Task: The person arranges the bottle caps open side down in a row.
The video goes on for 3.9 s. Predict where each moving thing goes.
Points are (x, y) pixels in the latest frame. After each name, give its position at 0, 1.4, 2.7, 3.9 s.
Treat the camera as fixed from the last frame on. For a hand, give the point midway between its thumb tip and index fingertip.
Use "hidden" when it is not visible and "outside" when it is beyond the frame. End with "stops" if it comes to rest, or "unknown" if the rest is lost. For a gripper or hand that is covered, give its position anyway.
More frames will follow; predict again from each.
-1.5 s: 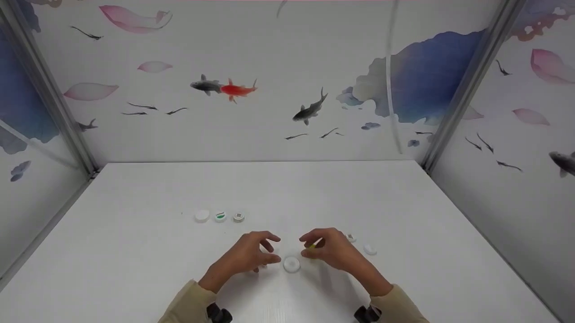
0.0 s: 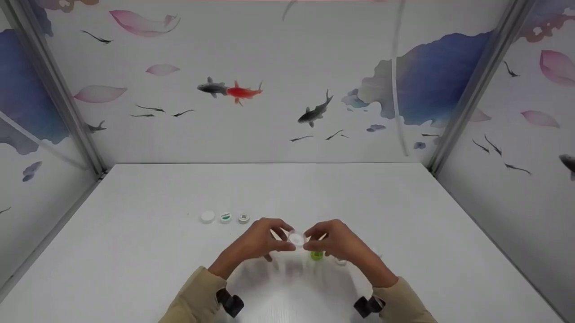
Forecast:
plain white bottle cap: (297, 240) (290, 213) (292, 215) (295, 216)
left hand: (299, 241) (294, 214) (290, 214) (296, 215)
right hand: (307, 243) (300, 215) stops

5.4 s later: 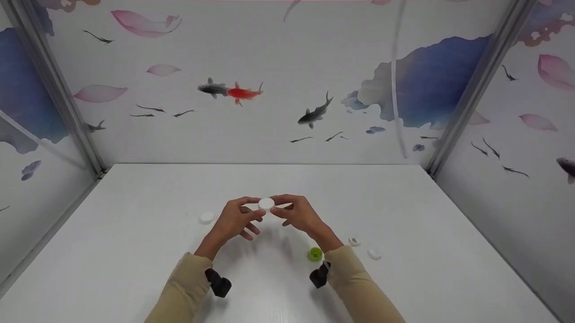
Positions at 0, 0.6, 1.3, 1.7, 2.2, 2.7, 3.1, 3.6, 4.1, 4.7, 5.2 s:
plain white bottle cap: (266, 204) (260, 213) (259, 217) (259, 218) (259, 218) (259, 218) (259, 218) (259, 218) (259, 218) (259, 218) hidden
green bottle cap: (314, 255) (314, 255) (314, 255) (314, 255) (314, 255) (314, 255) (314, 255) (314, 255) (313, 253) (309, 217) (302, 204)
left hand: (270, 207) (262, 216) (260, 220) (261, 213) (278, 218) (303, 241) (313, 251) (314, 254) (315, 256) (312, 219) (305, 206)
right hand: (275, 205) (269, 215) (268, 218) (276, 212) (304, 219) (324, 241) (325, 249) (325, 253) (323, 251) (316, 218) (308, 205)

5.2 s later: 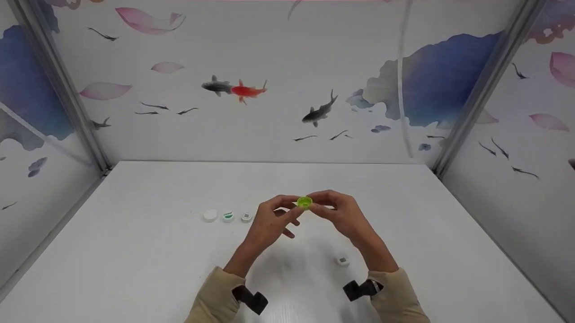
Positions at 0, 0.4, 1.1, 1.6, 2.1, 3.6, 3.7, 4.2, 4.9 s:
green bottle cap: (305, 203) (302, 205) (302, 208) (301, 208) (300, 210) (301, 210) (298, 208) (289, 192) (280, 209)
left hand: (308, 205) (305, 206) (305, 209) (302, 211) (303, 213) (305, 214) (302, 212) (293, 196) (284, 211)
right hand: (311, 204) (311, 206) (310, 211) (309, 210) (309, 211) (308, 212) (305, 210) (296, 194) (288, 211)

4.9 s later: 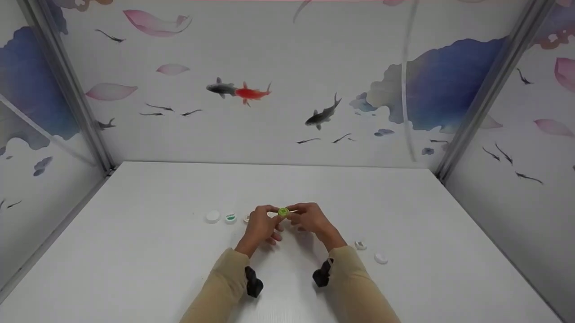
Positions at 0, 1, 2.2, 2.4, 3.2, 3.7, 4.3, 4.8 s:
white bottle cap with square code: (346, 264) (346, 264) (346, 264) (346, 264) (346, 263) (346, 263) (337, 235) (318, 212)
left hand: (287, 214) (284, 218) (329, 255) (336, 257) (342, 262) (345, 263) (341, 236) (322, 214)
right hand: (291, 213) (293, 214) (351, 245) (354, 254) (354, 263) (354, 263) (343, 238) (324, 216)

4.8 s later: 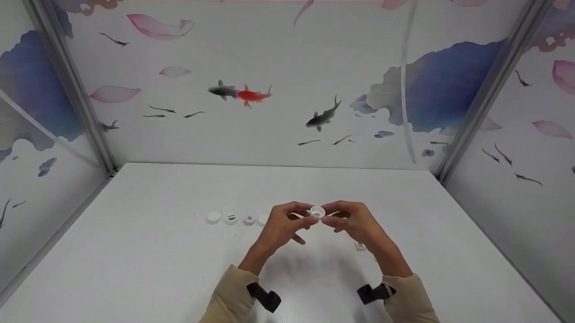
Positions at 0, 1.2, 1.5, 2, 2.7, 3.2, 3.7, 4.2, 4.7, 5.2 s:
white bottle cap with square code: (317, 212) (317, 215) (317, 215) (314, 217) (314, 218) (317, 219) (311, 208) (302, 208) (298, 216) (296, 220)
left hand: (322, 215) (318, 216) (315, 217) (318, 221) (319, 219) (322, 223) (315, 211) (306, 212) (301, 219) (298, 224)
right hand: (324, 216) (324, 218) (325, 217) (324, 219) (325, 217) (326, 219) (317, 210) (308, 210) (305, 218) (304, 221)

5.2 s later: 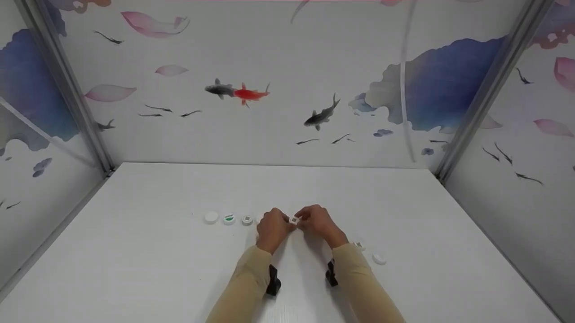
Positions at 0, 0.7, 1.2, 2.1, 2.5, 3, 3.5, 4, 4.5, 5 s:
white bottle cap with printed mark: (360, 245) (360, 245) (360, 245) (360, 245) (360, 245) (354, 230) (325, 218) (309, 221) stops
left hand: (296, 224) (316, 219) (346, 235) (359, 248) (358, 248) (354, 231) (327, 220) (313, 223) stops
right hand: (303, 221) (349, 212) (371, 226) (369, 247) (367, 246) (360, 229) (331, 220) (317, 223) stops

